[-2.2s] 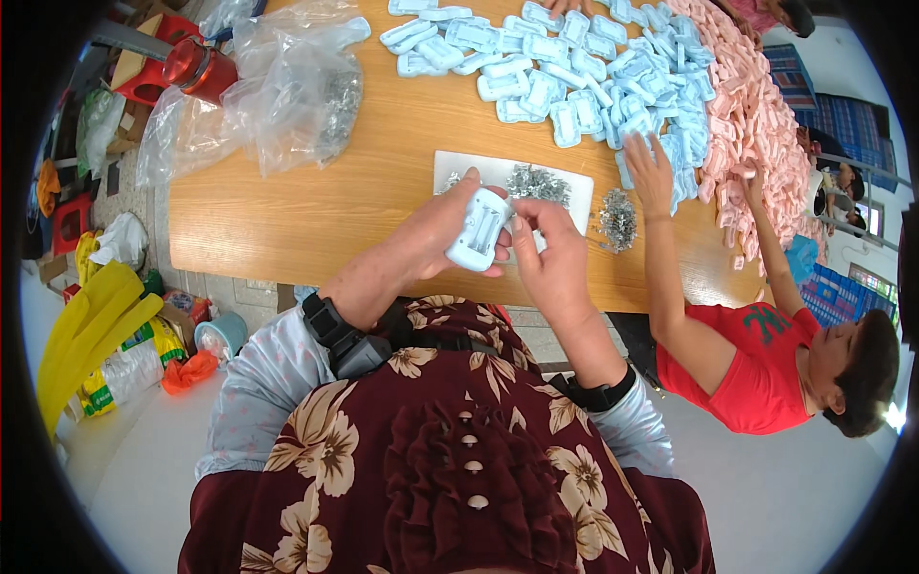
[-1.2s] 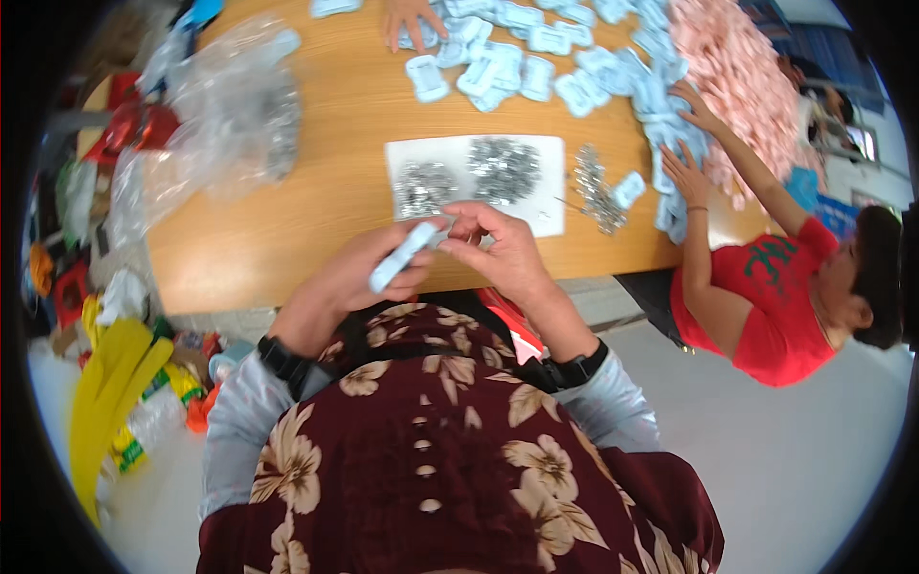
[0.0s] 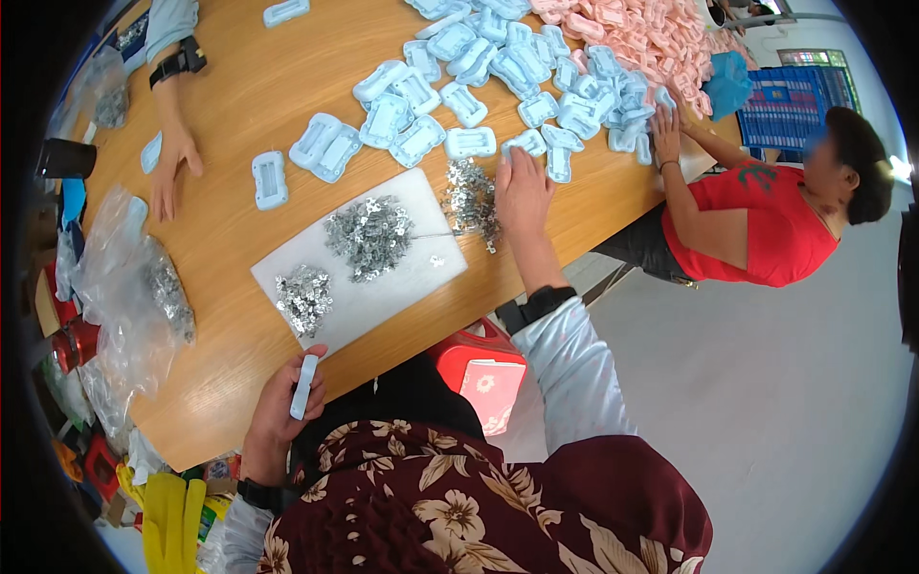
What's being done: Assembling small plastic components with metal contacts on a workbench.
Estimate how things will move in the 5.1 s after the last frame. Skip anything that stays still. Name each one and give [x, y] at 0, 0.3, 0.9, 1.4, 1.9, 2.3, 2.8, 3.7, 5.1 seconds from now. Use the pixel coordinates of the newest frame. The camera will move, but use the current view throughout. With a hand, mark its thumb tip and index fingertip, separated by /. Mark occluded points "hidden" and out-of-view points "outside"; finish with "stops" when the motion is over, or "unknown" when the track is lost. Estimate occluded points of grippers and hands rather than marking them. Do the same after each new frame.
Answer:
light blue plastic battery casing: [303, 386] [305, 382] [311, 381] [314, 376] [310, 377] [318, 375] [323, 373] [319, 329] [284, 367]
light blue plastic battery casing: [559, 162] [559, 162] [559, 162] [527, 180] [541, 196] [534, 189] [543, 134] hidden hidden
left hand: [303, 372]/[322, 350] [303, 367]/[323, 347] [311, 368]/[327, 347] [314, 359]/[331, 343] [312, 359]/[328, 343] [319, 359]/[335, 345] [326, 355]/[342, 344] [318, 319]/[326, 300] [288, 361]/[286, 329]
right hand: [508, 160]/[515, 150] [543, 177]/[540, 175] [558, 154]/[565, 143] [513, 197]/[507, 185] [535, 193]/[541, 176] [531, 187]/[543, 168] [542, 106]/[561, 95] [462, 260]/[463, 251] [373, 280]/[368, 273]

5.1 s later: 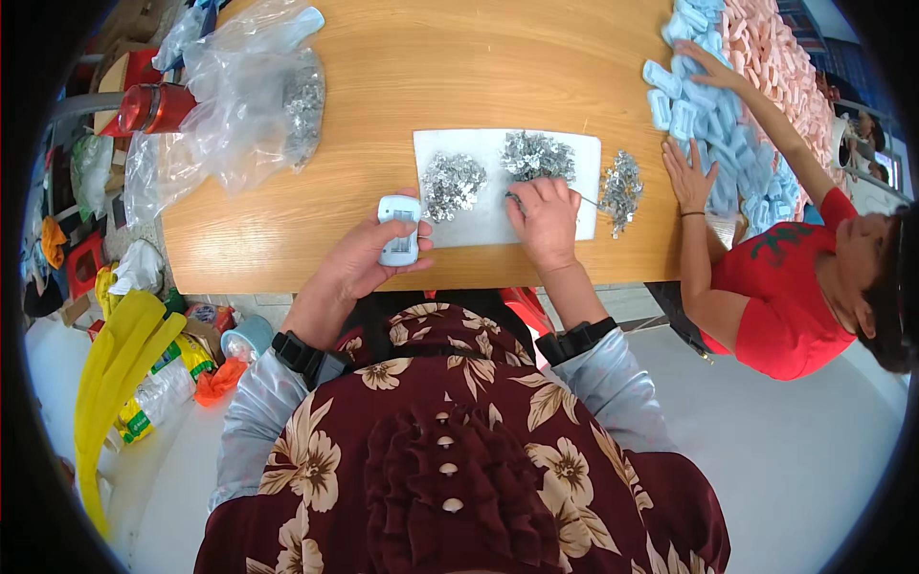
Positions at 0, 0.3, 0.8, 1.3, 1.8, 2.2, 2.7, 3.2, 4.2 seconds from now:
light blue plastic battery casing: [399, 231] [405, 225] [490, 189] [499, 169] [497, 170] [501, 168] [478, 173] [468, 203] [478, 208]
small metal contact: hidden hidden [523, 194] [528, 175] [526, 177] [532, 177] [508, 191] [490, 177] hidden
left hand: [412, 227]/[417, 199] [419, 222]/[427, 197] [514, 198]/[512, 173] [529, 179]/[525, 145] [522, 180]/[522, 146] [524, 179]/[523, 145] [497, 192]/[509, 159] [460, 153]/[504, 177] [468, 153]/[502, 155]
right hand: [516, 200]/[516, 192] [511, 192]/[512, 188] [532, 193]/[526, 186] [539, 173]/[527, 165] [534, 179]/[527, 173] [537, 182]/[532, 175] [516, 199]/[514, 194] [499, 187]/[500, 176] [492, 179]/[486, 174]

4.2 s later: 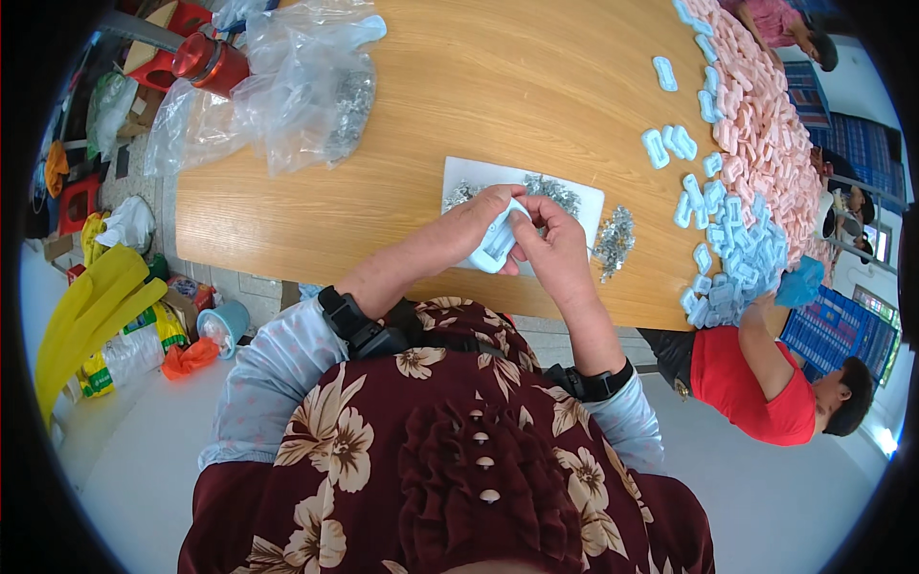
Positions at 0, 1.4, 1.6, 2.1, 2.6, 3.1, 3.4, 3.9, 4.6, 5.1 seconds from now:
light blue plastic battery casing: [498, 237] [489, 234] [490, 239] [481, 244] [482, 190] [498, 211] [510, 220] [513, 221] [497, 239] [489, 253]
clear plastic bag with metal parts: [306, 93] [306, 93] [306, 93] [306, 93] [306, 93] [306, 93] [306, 93] [306, 93] [319, 84] [352, 93]
small metal contact: hidden [508, 211] [508, 205] [507, 192] [505, 178] hidden hidden hidden hidden hidden
left hand: [502, 188]/[525, 195] [492, 189]/[516, 204] [493, 193]/[516, 208] [486, 197]/[507, 209] [474, 145]/[511, 153] [498, 164]/[512, 170] [513, 197]/[522, 177] [508, 200]/[518, 174] [316, 13]/[299, 1] [342, 52]/[337, 50]
right hand: [516, 214]/[510, 209] [516, 221]/[520, 218] [514, 226]/[518, 224] [508, 248]/[502, 221] [523, 196]/[518, 169] [523, 194]/[516, 193] [528, 201]/[523, 198] [532, 206]/[525, 199] [520, 226]/[512, 216] [508, 238]/[501, 231]

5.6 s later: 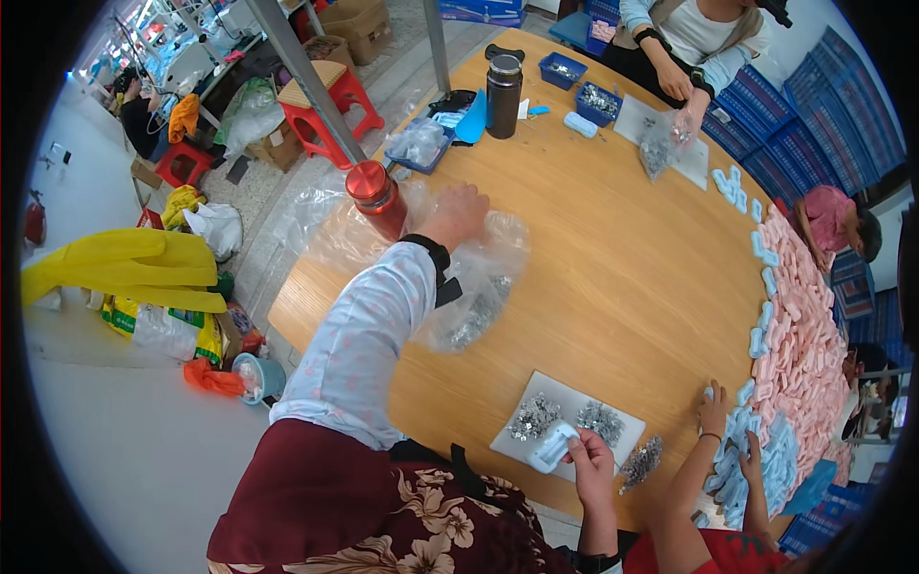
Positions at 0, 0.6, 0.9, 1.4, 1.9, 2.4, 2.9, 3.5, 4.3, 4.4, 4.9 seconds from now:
light blue plastic battery casing: [553, 448] [545, 446] [536, 447] [542, 453] [550, 449] [563, 429] [580, 440] [570, 445] [563, 445] [563, 445] [557, 456]
clear plastic bag with metal parts: [474, 281] [483, 276] [467, 270] [466, 271] [457, 266] [454, 276] stops
left hand: [480, 240]/[473, 212] [678, 336]/[692, 324] [674, 336]/[687, 324] [619, 245]/[629, 230] [544, 173]/[550, 159] [517, 197]/[527, 184] [594, 414]/[608, 425] [591, 421]/[596, 421] [579, 416]/[588, 420] [579, 417]/[589, 421] [564, 444]/[583, 418]
right hand: [571, 441]/[567, 434] [553, 439]/[551, 433] [554, 444]/[553, 437] [560, 450]/[557, 444] [567, 445]/[562, 439] [589, 431]/[584, 423] [606, 436]/[600, 423] [591, 446]/[598, 443] [588, 448]/[594, 439] [588, 447]/[595, 437] [578, 442]/[579, 436]

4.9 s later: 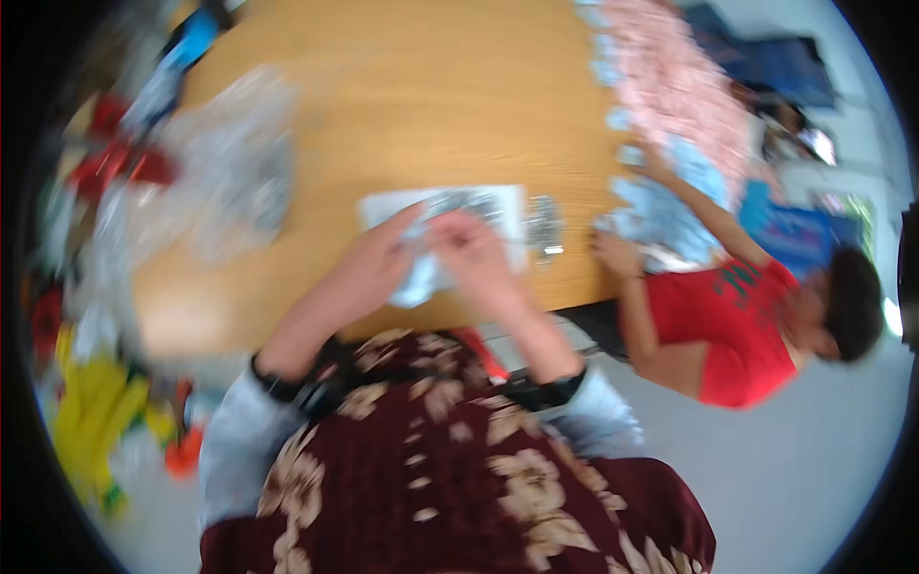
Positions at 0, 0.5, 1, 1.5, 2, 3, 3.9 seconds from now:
light blue plastic battery casing: [418, 267] [378, 241] [396, 232] [386, 238] [381, 241] [384, 232] [387, 227]
left hand: [413, 249]/[418, 211] [378, 206]/[403, 191] [385, 196]/[423, 179] [379, 200]/[419, 180] [382, 206]/[422, 184] [364, 236]/[377, 220] [373, 234]/[374, 218]
right hand: [430, 238]/[429, 232] [430, 236]/[426, 222] [452, 217]/[449, 203] [421, 213]/[416, 206] [432, 208]/[420, 209] [407, 219]/[407, 217] [414, 210]/[406, 216]

